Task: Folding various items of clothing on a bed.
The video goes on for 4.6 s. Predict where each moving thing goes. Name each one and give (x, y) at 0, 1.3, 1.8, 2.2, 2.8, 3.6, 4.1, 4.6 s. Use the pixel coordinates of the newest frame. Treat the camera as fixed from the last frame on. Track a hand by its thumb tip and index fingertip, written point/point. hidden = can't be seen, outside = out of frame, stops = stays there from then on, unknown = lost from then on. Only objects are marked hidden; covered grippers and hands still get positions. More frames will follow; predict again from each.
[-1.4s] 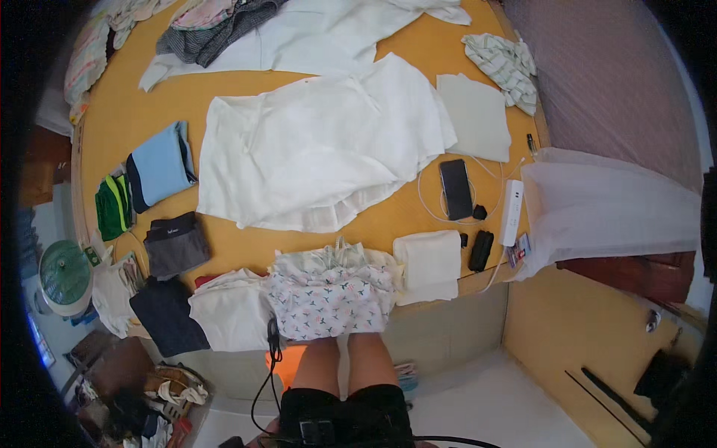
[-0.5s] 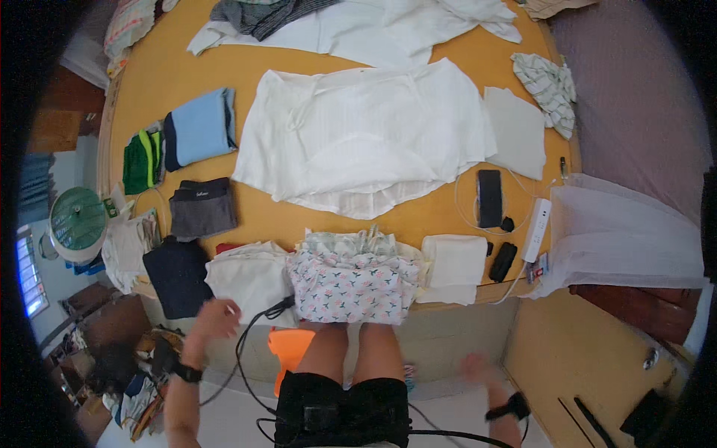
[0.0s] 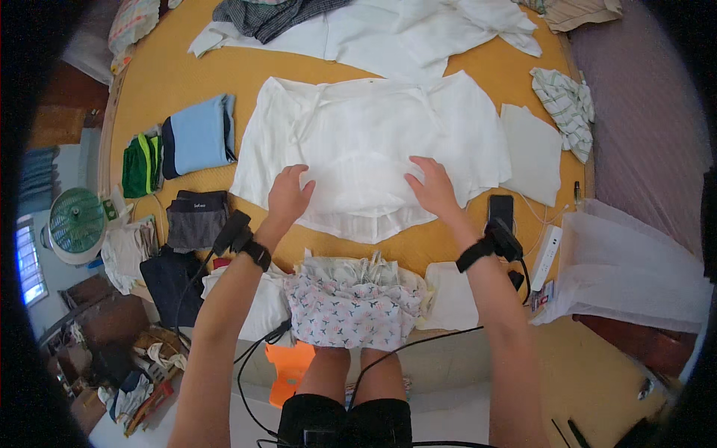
left hand: (312, 181)/(306, 167) (241, 187)/(240, 192) (240, 183)/(240, 187) (217, 179)/(218, 180) (226, 171)/(223, 169) (223, 171)/(218, 172) (212, 170)/(209, 170) (274, 177)/(272, 154)
right hand: (410, 176)/(414, 160) (503, 180)/(506, 183) (522, 164)/(533, 167) (511, 164)/(520, 159) (503, 155)/(507, 154) (514, 158)/(524, 149) (536, 155)/(535, 154) (482, 164)/(485, 147)

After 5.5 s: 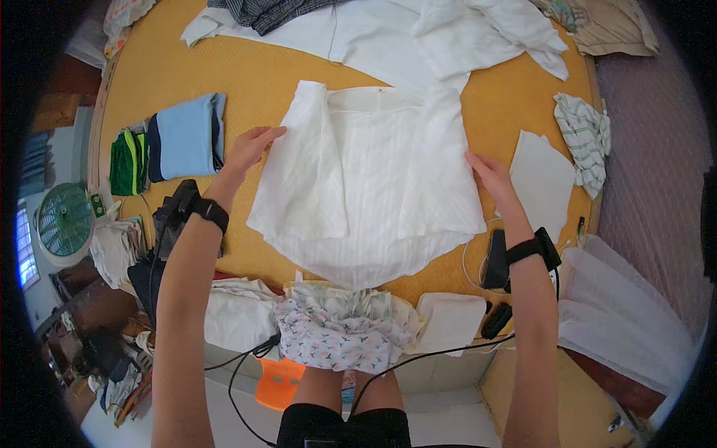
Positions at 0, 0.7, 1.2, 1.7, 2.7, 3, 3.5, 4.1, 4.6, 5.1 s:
white top with tie straps: (372, 181) (360, 157) (490, 260) (556, 226) (414, 195) (421, 197) (413, 194) (427, 162) (418, 162) (442, 166)
left hand: (280, 131)/(274, 136) (358, 122)/(334, 112) (401, 305)/(438, 183) (429, 149)/(517, 102) (374, 160)/(362, 154) (357, 200)/(377, 187) (351, 210)/(375, 198) (384, 161)/(372, 160) (367, 166)/(348, 176) (410, 201)/(407, 172)
right hand: (466, 156)/(470, 160) (377, 182)/(394, 159) (543, 312)/(614, 219) (552, 295)/(595, 258) (426, 273)/(416, 246) (439, 259)/(425, 240) (432, 240)/(423, 220) (449, 197)/(452, 194) (447, 185)/(468, 179) (545, 205)/(561, 204)

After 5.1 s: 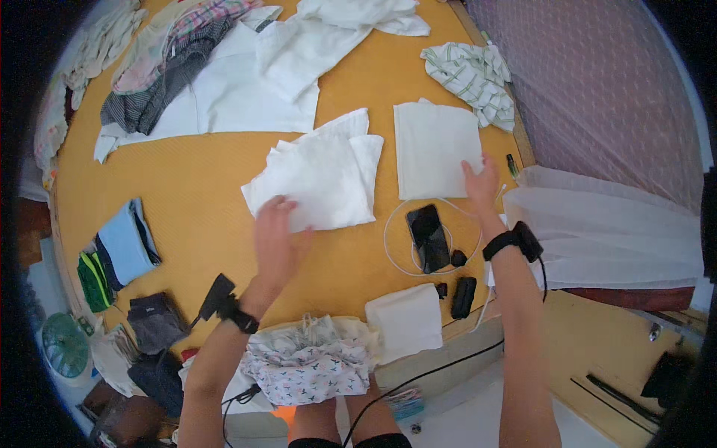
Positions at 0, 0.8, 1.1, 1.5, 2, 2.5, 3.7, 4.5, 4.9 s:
white top with tie straps: (319, 179) (385, 180) (373, 180) (389, 177) stops
white trousers: (330, 39) (330, 39) (330, 39) (347, 4) (268, 115) (277, 118) (246, 230) (60, 226) hidden
folded off-white cloth: (437, 149) (473, 165) stops
left hand: (303, 225)/(285, 201) (422, 222)/(418, 192) (322, 126)/(316, 117) (271, 23)/(274, 29) (150, 297)/(138, 291) (293, 137)/(277, 120) (241, 338)/(231, 317) unknown
right hand: (459, 162)/(478, 153) (494, 174)/(506, 152) (380, 196)/(378, 151) (363, 210)/(364, 161) (362, 209)/(360, 156) (366, 211)/(363, 160) (323, 303)/(304, 302) unknown

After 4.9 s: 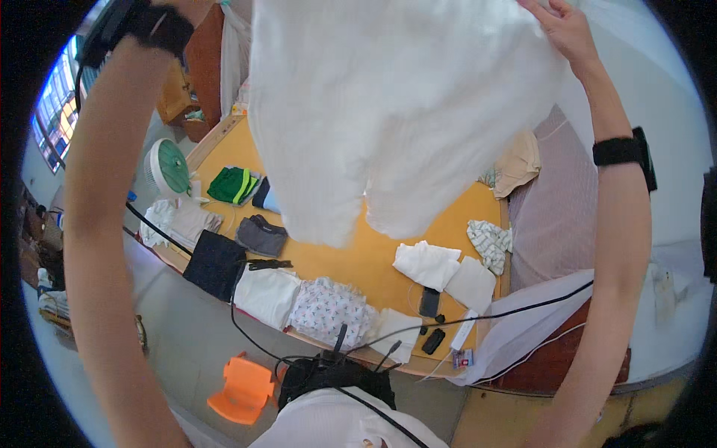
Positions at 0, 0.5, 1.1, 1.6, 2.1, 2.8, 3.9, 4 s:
white trousers: (387, 106) (417, 136) (433, 152) (423, 158) (400, 139) (449, 115) (445, 146) (442, 144)
left hand: outside outside (435, 30)/(466, 17) (497, 24)/(504, 28) (501, 6)/(509, 11) outside (419, 172)/(394, 189) (413, 182)/(391, 202)
right hand: outside (561, 1)/(557, 8) (580, 38)/(570, 40) (540, 31)/(540, 21) (527, 36)/(495, 25) outside outside outside

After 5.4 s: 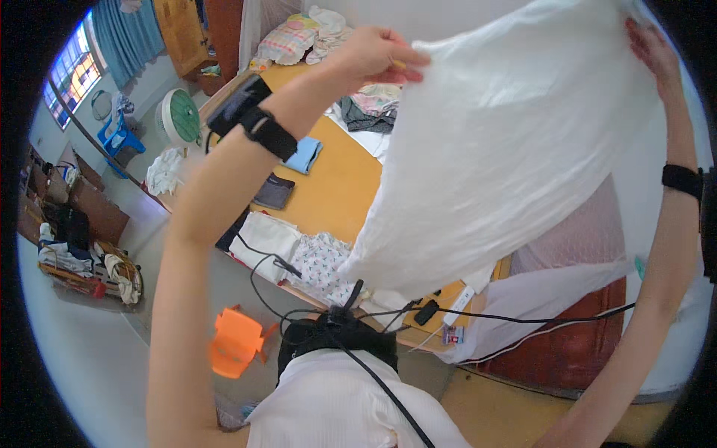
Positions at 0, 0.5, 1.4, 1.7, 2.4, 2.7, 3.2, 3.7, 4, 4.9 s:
white trousers: (493, 151) (428, 75) (360, 206) (358, 187) (360, 186) (356, 187) (357, 183) (352, 205) (350, 207) (344, 194)
left hand: (428, 57)/(417, 55) (390, 36)/(391, 34) (317, 239)/(320, 238) (317, 239)/(318, 239) (326, 217)/(320, 219) (323, 221)/(317, 218) (322, 220)/(325, 208) (310, 238)/(311, 233) (313, 237)/(314, 237) (313, 176)/(309, 177)

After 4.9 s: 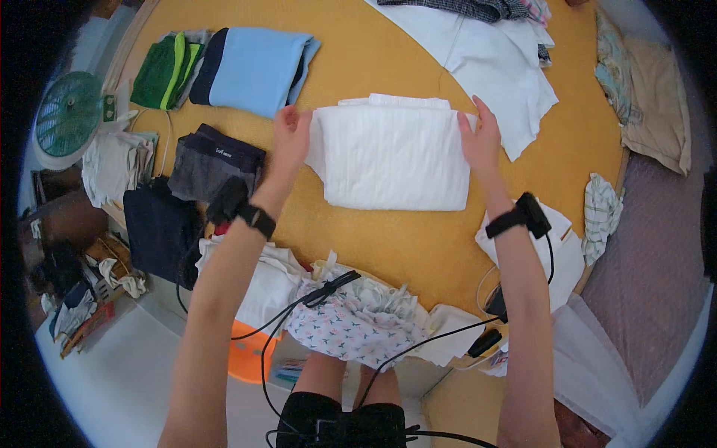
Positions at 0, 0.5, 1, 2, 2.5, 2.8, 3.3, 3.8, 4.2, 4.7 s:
white top with tie straps: (538, 233) (538, 233) (519, 236) (403, 149) (405, 150) (405, 148) (416, 160) (544, 223) (559, 239) (573, 243)
white trousers: (390, 155) (408, 156) (408, 156) (391, 199) (385, 205) (384, 202) (385, 212) (519, 250) (537, 258) (554, 262)
left hand: (315, 117)/(309, 114) (394, 184)/(395, 158) (482, 233)/(460, 208) (343, 187)/(330, 178) (332, 189)/(310, 179) (311, 199)/(296, 191) (301, 210)/(291, 198) (337, 210)/(328, 197) (374, 207)/(359, 175) (363, 209)/(328, 155)
right hand: (457, 119)/(467, 104) (448, 228)/(470, 201) (518, 256)/(525, 267) (439, 172)/(451, 168) (439, 174)/(472, 168) (429, 164)/(458, 168) (433, 181)/(449, 175) (559, 247)/(573, 248) (563, 263)/(583, 270) (512, 183)/(537, 164)

